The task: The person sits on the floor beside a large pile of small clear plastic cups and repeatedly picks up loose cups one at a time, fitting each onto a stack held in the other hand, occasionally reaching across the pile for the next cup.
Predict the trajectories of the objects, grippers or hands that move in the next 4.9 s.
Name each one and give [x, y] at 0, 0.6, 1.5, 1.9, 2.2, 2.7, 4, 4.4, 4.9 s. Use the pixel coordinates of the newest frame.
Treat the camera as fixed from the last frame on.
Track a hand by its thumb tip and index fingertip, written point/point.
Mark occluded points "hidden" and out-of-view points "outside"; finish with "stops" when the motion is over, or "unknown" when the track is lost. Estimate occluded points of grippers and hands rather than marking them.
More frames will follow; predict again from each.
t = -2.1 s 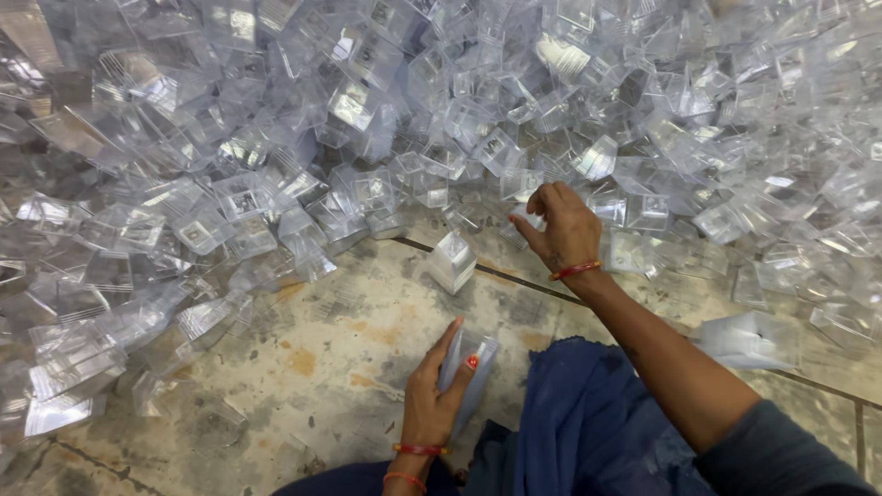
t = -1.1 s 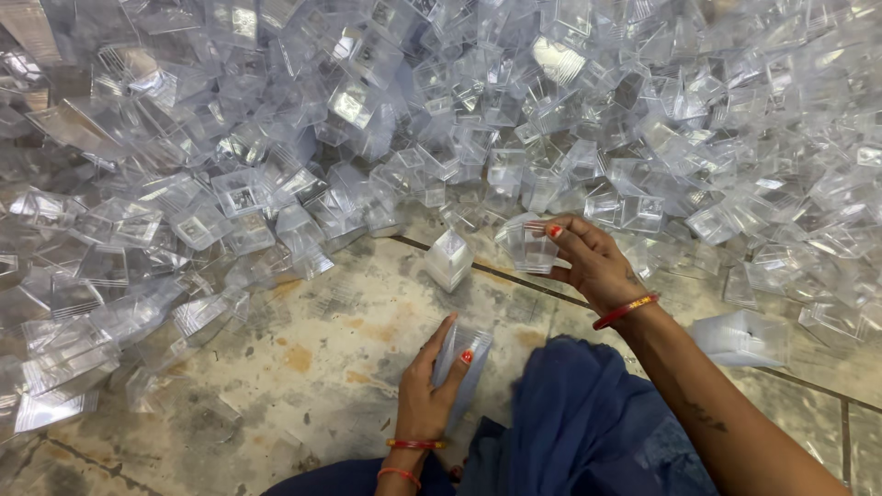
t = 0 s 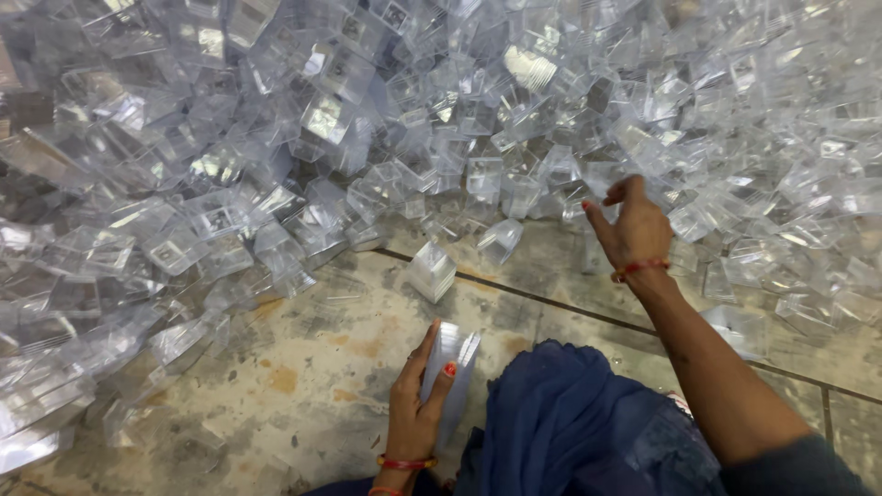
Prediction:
tall stack of clear plastic cups: [451, 379] [460, 389] [447, 386] [442, 387] [433, 400] [384, 389] [464, 359] [478, 366] [476, 368]
clear plastic cup: [606, 190] [502, 246] [450, 314] [447, 319] [433, 327] hidden hidden hidden hidden
left hand: [451, 365]/[434, 321] [457, 376]/[443, 331] [447, 381]/[427, 333] [442, 385]/[420, 333] [425, 392]/[409, 339] [371, 381]/[338, 332] [471, 422]/[430, 362] [462, 425]/[437, 363] [460, 426]/[437, 361]
right hand: [586, 207]/[613, 193] [515, 266]/[500, 250] [470, 302]/[452, 290] [468, 300]/[451, 288] [455, 299]/[438, 288] [422, 447]/[401, 309] [480, 317]/[437, 299] [474, 332]/[463, 261] [472, 337]/[468, 260]

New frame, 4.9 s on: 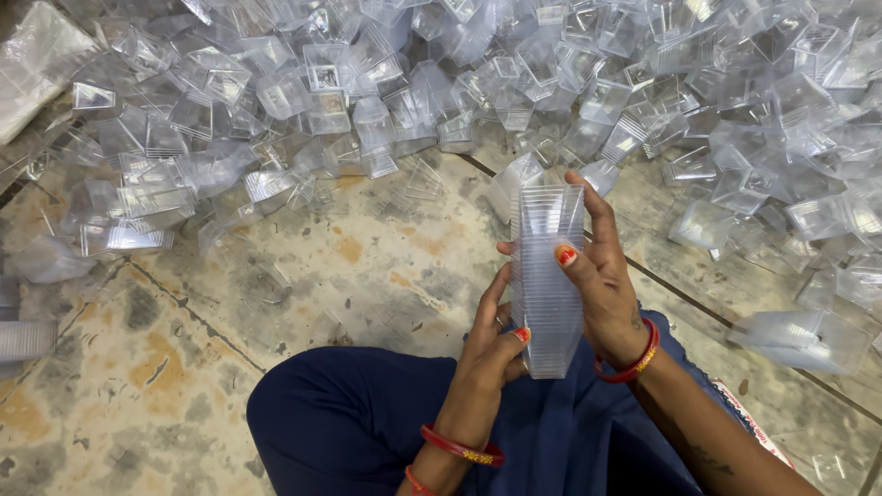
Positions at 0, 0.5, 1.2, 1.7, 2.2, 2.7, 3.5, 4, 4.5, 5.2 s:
tall stack of clear plastic cups: [550, 282] [552, 282] [555, 286] [550, 289] [549, 294] [546, 295] [540, 301] [529, 305] [525, 309] [523, 310]
left hand: [519, 328]/[506, 268] [521, 318]/[510, 267] [517, 310]/[511, 270] [518, 308]/[513, 268] [516, 305]/[516, 270] [514, 301]/[521, 275] [514, 294]/[534, 285] [510, 289]/[531, 284] [507, 285]/[529, 269] [499, 273]/[524, 266]
right hand: [562, 248]/[576, 176] [563, 253]/[580, 176] [567, 259]/[586, 176] [566, 260]/[586, 177] [563, 266]/[584, 179] [563, 270]/[582, 183] [560, 276]/[581, 187] [554, 283]/[575, 195] [551, 285]/[571, 197] [548, 291]/[570, 201]

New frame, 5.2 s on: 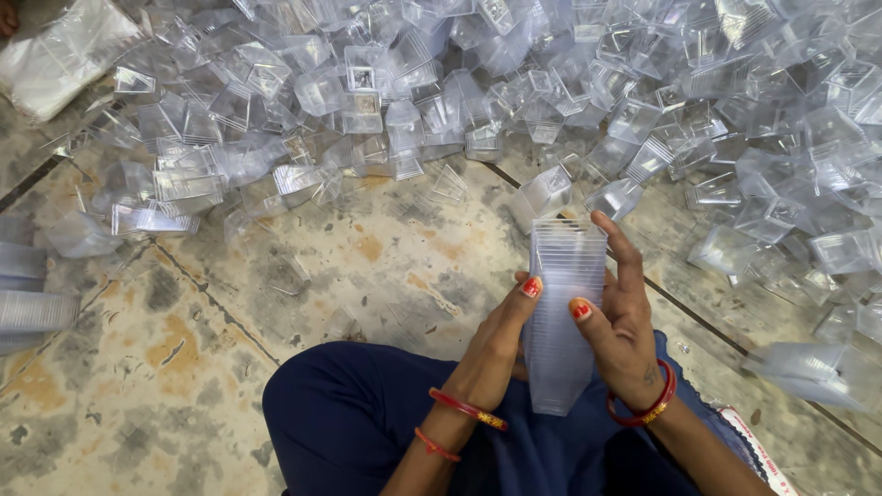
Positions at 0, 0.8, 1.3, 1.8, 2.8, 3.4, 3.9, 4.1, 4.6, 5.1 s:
tall stack of clear plastic cups: [565, 317] [546, 305] [507, 311] outside outside hidden hidden hidden hidden hidden
short stack of clear plastic cups: hidden hidden [635, 244] [590, 287] [588, 302] [549, 316] [492, 295] [470, 287] [470, 320] [374, 304]
left hand: [526, 282]/[547, 277] [525, 284]/[539, 277] [507, 282]/[501, 264] [231, 332]/[196, 324] [146, 302]/[162, 281] [547, 337]/[540, 262] [465, 275]/[537, 242] [421, 256]/[502, 243] [454, 265]/[493, 268] [340, 269]/[385, 261]
right hand: [573, 303]/[600, 216] [553, 302]/[587, 240] [654, 256]/[677, 221] [586, 294]/[604, 252] [584, 319]/[604, 267] [581, 323]/[593, 261] [578, 449]/[550, 418] [631, 495]/[594, 449] [720, 398]/[721, 391] [707, 275]/[736, 227]

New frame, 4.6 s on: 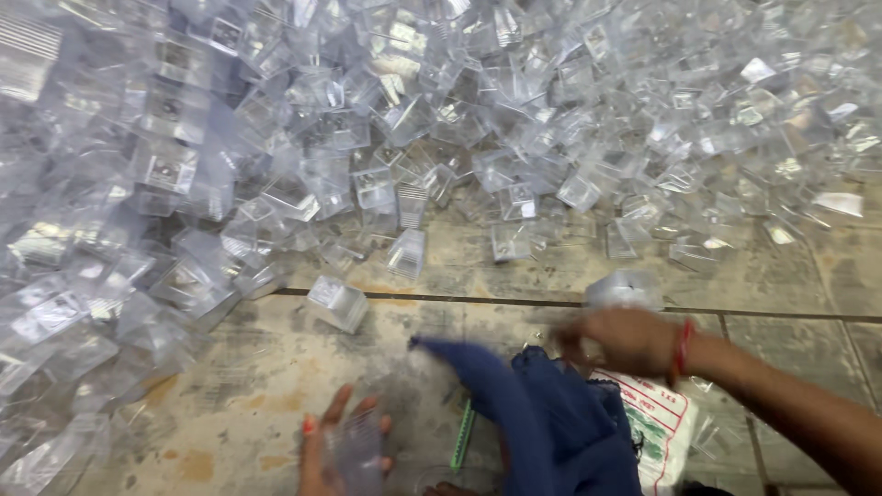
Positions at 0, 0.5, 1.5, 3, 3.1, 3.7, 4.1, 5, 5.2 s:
short stack of clear plastic cups: [354, 452] outside outside outside outside outside [295, 488] stops
left hand: [302, 414]/[347, 383] outside/[231, 460] outside/[236, 461] [193, 494]/[242, 456] outside/[237, 456] [197, 495]/[247, 453] outside/[268, 442] outside/[264, 435] outside/[265, 438]
right hand: [577, 368]/[575, 360] [509, 272]/[501, 224] [516, 260]/[514, 209] [509, 257]/[517, 214] [567, 237]/[581, 183] [630, 296]/[624, 253] [509, 280]/[498, 238] [488, 298]/[472, 259] [490, 299]/[473, 259]

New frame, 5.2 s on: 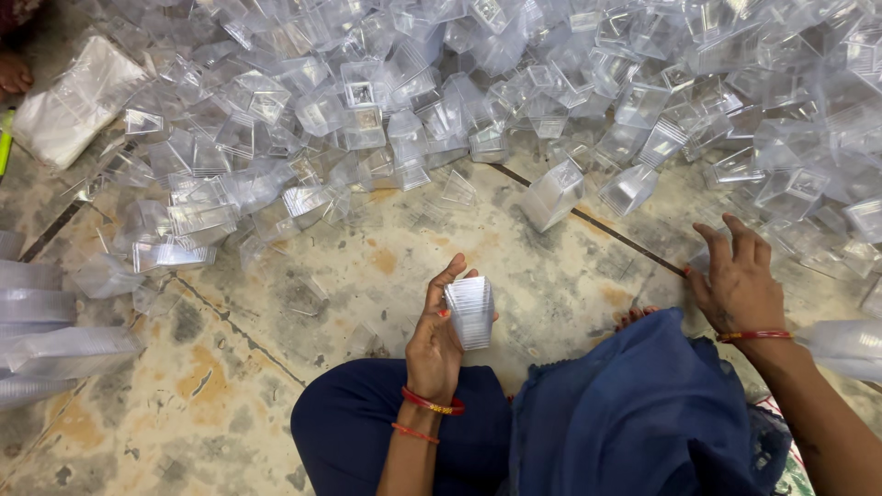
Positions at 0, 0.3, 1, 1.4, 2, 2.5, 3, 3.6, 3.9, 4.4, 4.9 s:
short stack of clear plastic cups: [469, 311] [467, 311] [463, 313] [461, 313] [453, 318] [452, 319] [496, 279] [583, 314] [577, 311] [534, 314] [542, 327]
small stack of clear plastic cups: [706, 258] [706, 258] [708, 257] [701, 246] [623, 264] [619, 267] [612, 265] [590, 269] hidden hidden hidden
small stack of clear plastic cups: [630, 187] [630, 187] [630, 187] [630, 187] [630, 187] [630, 187] [630, 187] [630, 187] [630, 187] [625, 192] [631, 248]
left hand: [444, 312]/[461, 263] [442, 306]/[461, 264] [435, 299]/[463, 271] [429, 293]/[459, 271] [421, 296]/[456, 276] [425, 300]/[456, 283] [476, 245]/[496, 229] [607, 300]/[577, 241] [593, 300]/[582, 255] [507, 264]/[541, 266] [522, 273]/[551, 274]
right hand: [690, 273]/[700, 226] [684, 275]/[699, 227] [697, 270]/[700, 224] [690, 250]/[709, 202] [649, 253]/[634, 221] [650, 252]/[632, 225] [645, 253]/[632, 227] [623, 263]/[611, 239] [614, 265]/[595, 236] [622, 213]/[644, 169] [664, 230]/[630, 214]

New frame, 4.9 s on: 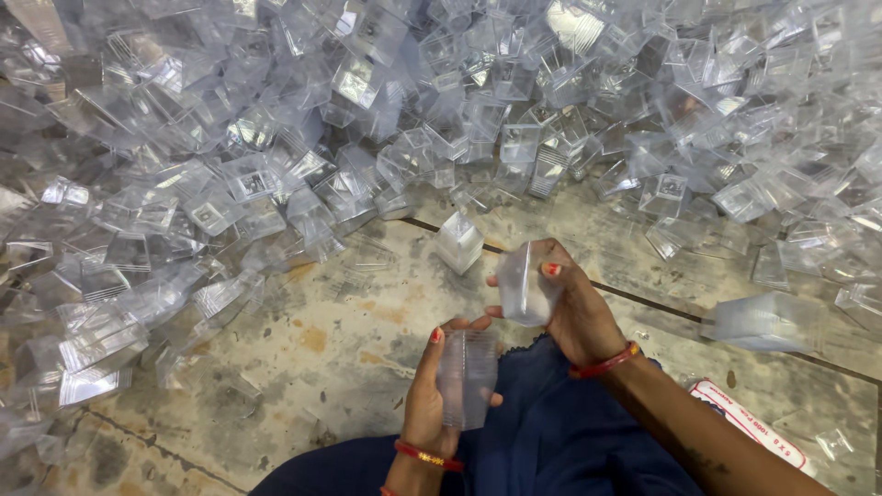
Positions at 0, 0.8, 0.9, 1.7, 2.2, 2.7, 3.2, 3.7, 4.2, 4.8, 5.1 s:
short stack of clear plastic cups: [467, 379] [464, 391] [463, 391] [461, 391] [482, 370] [489, 368] [499, 341] [476, 351] [502, 338] [495, 340] [516, 323]
small stack of clear plastic cups: [528, 284] [530, 298] [529, 300] [534, 298] [482, 330] hidden hidden hidden hidden hidden hidden
clear plastic cup: hidden hidden hidden hidden hidden [509, 194] [507, 284] hidden hidden hidden hidden
clear plastic cup: hidden hidden hidden hidden hidden hidden [474, 191] [468, 188] [514, 279] hidden hidden
left hand: [434, 331]/[467, 321] [434, 344]/[464, 335] [433, 345]/[464, 336] [432, 344]/[463, 336] [500, 357]/[453, 297] [503, 348]/[477, 301] [498, 320]/[478, 280] [479, 320]/[469, 289] [511, 318]/[484, 272] [459, 303]/[495, 280] [533, 310]/[509, 256]
right hand: [547, 263]/[521, 250] [543, 288]/[520, 264] [543, 286]/[520, 266] [555, 274]/[523, 265] [500, 323]/[477, 321] [512, 189]/[515, 195] [502, 269]/[497, 285] [471, 218]/[460, 195] [535, 292]/[525, 298] [537, 181]/[543, 166] [551, 143]/[563, 114]

